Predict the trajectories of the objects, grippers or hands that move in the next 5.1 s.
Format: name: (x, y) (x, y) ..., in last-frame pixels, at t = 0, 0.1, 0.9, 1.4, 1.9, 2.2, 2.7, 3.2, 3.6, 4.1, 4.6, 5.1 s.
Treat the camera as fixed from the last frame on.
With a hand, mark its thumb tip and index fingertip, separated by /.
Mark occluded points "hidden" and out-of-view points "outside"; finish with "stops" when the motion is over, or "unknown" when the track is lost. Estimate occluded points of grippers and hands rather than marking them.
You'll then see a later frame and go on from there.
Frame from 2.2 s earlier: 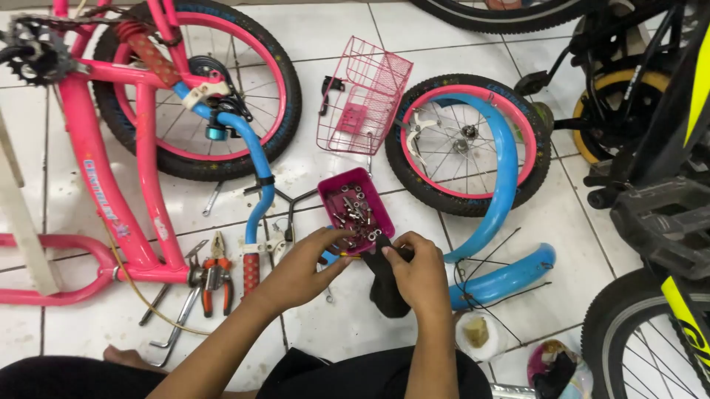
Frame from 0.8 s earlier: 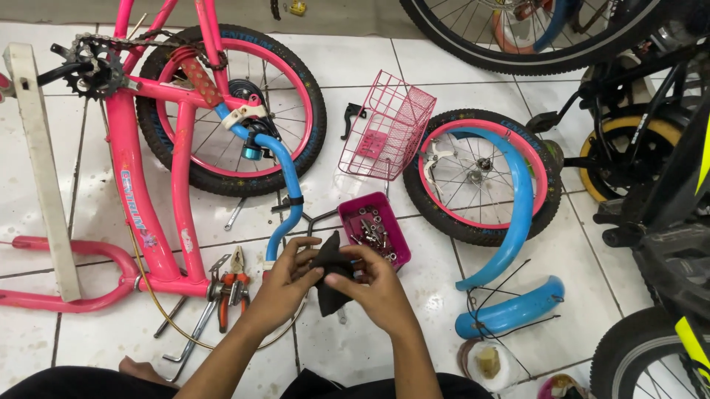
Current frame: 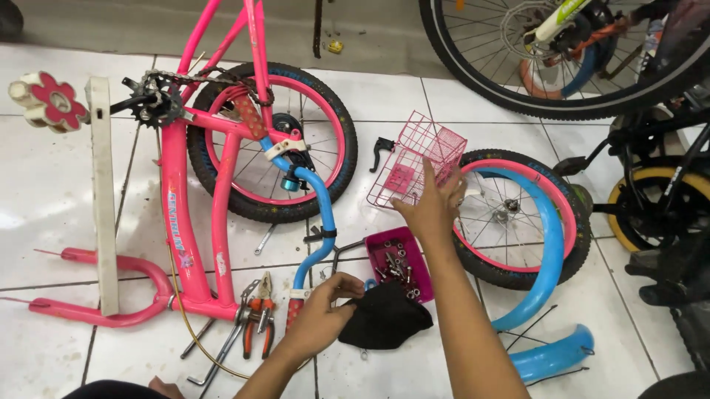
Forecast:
black cloth: (385, 317) (383, 314) (369, 359) (369, 359) (369, 359) (369, 359) (369, 359) (369, 359) (369, 359) (369, 359) (375, 354) outside
pink wire basket: (417, 164) (415, 159) (450, 167) (422, 191) (367, 238) (288, 284) (221, 307) (216, 303) (210, 287) (205, 276) stops
white brake caliper with metal bracket: (470, 194) (470, 194) hidden hidden hidden (360, 328) (325, 304) (316, 312) (308, 305) (322, 305) (324, 297) (325, 293)
left hand: (346, 313)/(362, 290) (345, 312)/(360, 286) (330, 314)/(351, 287) (385, 287)/(376, 238) (360, 243)/(373, 236) (259, 282)/(282, 269) (170, 313)/(199, 294) (153, 308)/(181, 295) (167, 279)/(135, 236) (311, 305)/(310, 281) (300, 291)/(306, 290) (299, 291)/(304, 290)
right hand: (393, 202)/(426, 159) (394, 207)/(415, 163) (439, 214)/(461, 207) (412, 246)/(436, 244) (367, 306)/(381, 285) (337, 359)/(377, 258) (334, 311)/(363, 274) (317, 322)/(327, 310) (309, 313)/(316, 296) (315, 313)/(320, 296) (349, 331)/(344, 300) (356, 322)/(362, 316)

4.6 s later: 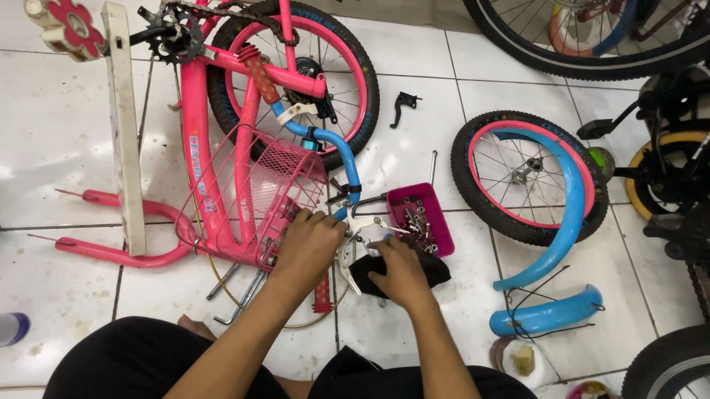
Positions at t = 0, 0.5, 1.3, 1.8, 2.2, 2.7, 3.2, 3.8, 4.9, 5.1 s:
black cloth: (427, 272) (373, 298) stops
white brake caliper with metal bracket: (361, 236) (361, 232) (363, 236) (360, 240) (357, 242) (348, 234) stops
silver combination wrench: hidden hidden (405, 215) (392, 253) (387, 256) (373, 246) (354, 261) stops
left hand: (332, 233)/(337, 234) (330, 234)/(335, 234) (342, 233)/(341, 240) (342, 257)/(339, 246) (335, 242)/(335, 237) (321, 231)/(339, 237) stops
right hand: (374, 276)/(369, 249) (377, 271)/(382, 267) (405, 223)/(395, 231) (374, 247)/(371, 234) (375, 248)/(368, 235) (385, 260)/(376, 255) (365, 274)/(362, 267) (368, 274)/(369, 262) stops

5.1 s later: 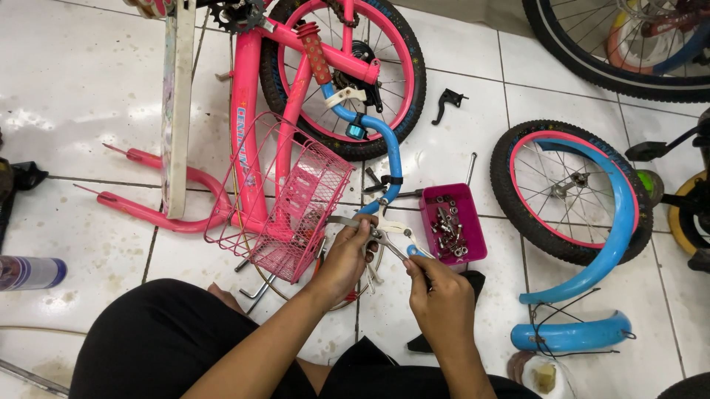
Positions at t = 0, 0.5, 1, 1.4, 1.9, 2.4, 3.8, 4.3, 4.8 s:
silver combination wrench: (395, 252) (395, 256) (380, 251) (388, 248) (408, 252) (404, 253) (388, 253) stops
left hand: (365, 221)/(380, 223) (361, 218)/(376, 218) (356, 215)/(376, 216) (367, 254)/(382, 217) (360, 253)/(372, 218) (369, 261)/(378, 209) (370, 262)/(380, 213) stops
right hand: (411, 268)/(413, 257) (401, 267)/(407, 262) (378, 262)/(379, 269) (388, 260)/(387, 258) (403, 268)/(387, 268) (412, 263)/(400, 266) (392, 269)/(386, 267) (387, 264)/(381, 266) (387, 263)/(381, 269)

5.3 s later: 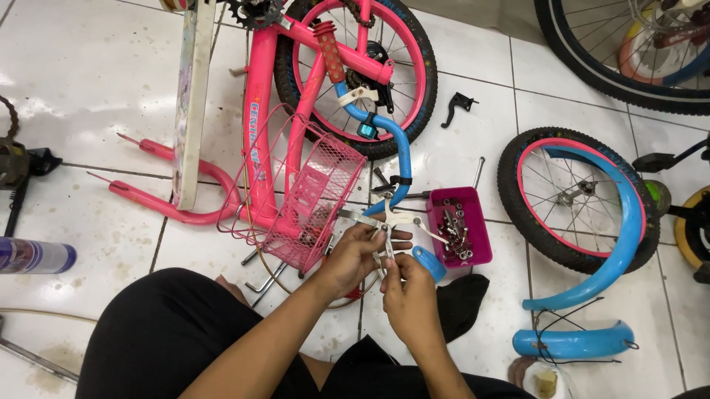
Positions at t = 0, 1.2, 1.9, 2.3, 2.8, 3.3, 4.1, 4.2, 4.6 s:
white brake caliper with metal bracket: (394, 218) (392, 221) (393, 224) (392, 223) (393, 224) (390, 234) (383, 234) (381, 233) (380, 225)
silver combination wrench: (389, 248) (398, 242) (399, 249) (402, 256) (401, 252) (394, 247) (382, 224) (384, 222) (400, 213)
left hand: (381, 235)/(390, 225) (384, 240)/(386, 216) (379, 250)/(389, 232) (377, 248)/(386, 219) (375, 244)/(386, 221) (388, 252)/(384, 230) (390, 243)/(386, 238) (390, 243)/(387, 237) (379, 258)/(381, 227)
right hand: (387, 262)/(380, 269) (408, 255)/(400, 260) (397, 259)/(397, 257) (405, 268)/(404, 269) (403, 263)/(405, 261) (407, 257)/(411, 246) (388, 219)/(386, 216) (390, 219)/(387, 214) (398, 224)/(401, 215)

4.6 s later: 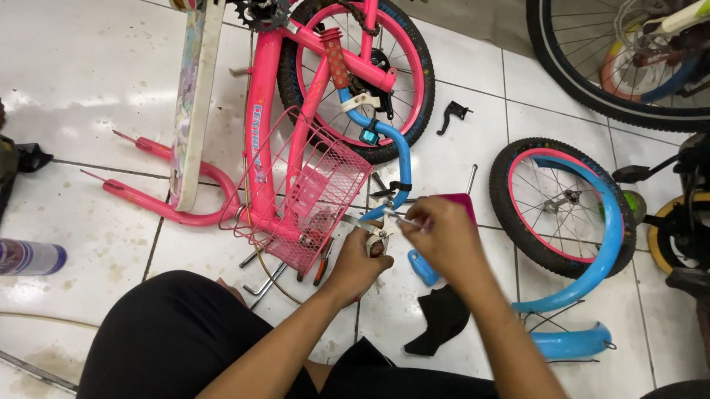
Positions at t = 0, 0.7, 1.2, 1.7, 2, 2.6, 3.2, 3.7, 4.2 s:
silver combination wrench: (406, 219) (370, 252) (383, 251) (383, 249) (384, 249) (381, 248) stops
right hand: (403, 230)/(406, 222) (379, 242)/(383, 239) (379, 242)/(394, 236) (382, 243)/(387, 239) (382, 244)/(390, 240) (377, 246)/(391, 233) (383, 243)/(385, 235) stops

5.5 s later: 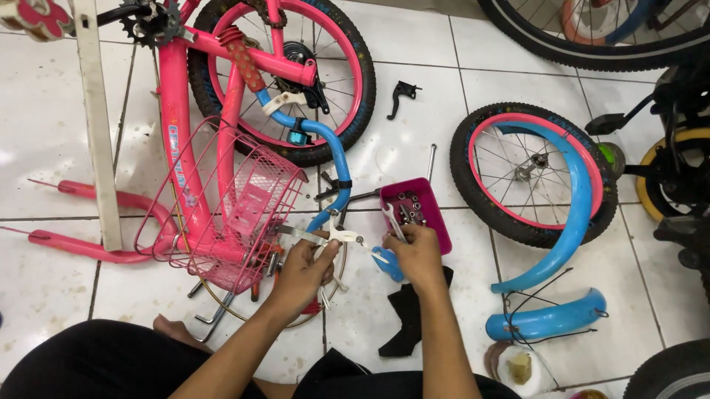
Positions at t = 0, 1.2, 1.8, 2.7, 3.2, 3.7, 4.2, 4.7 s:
white brake caliper with metal bracket: (339, 237) (338, 235) (335, 232) (335, 233) (334, 234) (322, 247) (328, 236) (334, 236)
silver combination wrench: (395, 225) (371, 254) (332, 262) (334, 263) (360, 264) (346, 221) (338, 236) (346, 284)
left hand: (333, 245)/(333, 240) (309, 229)/(334, 235) (307, 237)/(327, 235) stops
right hand: (385, 241)/(387, 236) (377, 275)/(368, 275) (329, 275)/(323, 280) (334, 282)/(335, 259) (361, 275)/(378, 261) (353, 215)/(360, 201) (373, 258)/(383, 258) (346, 294)/(343, 275)

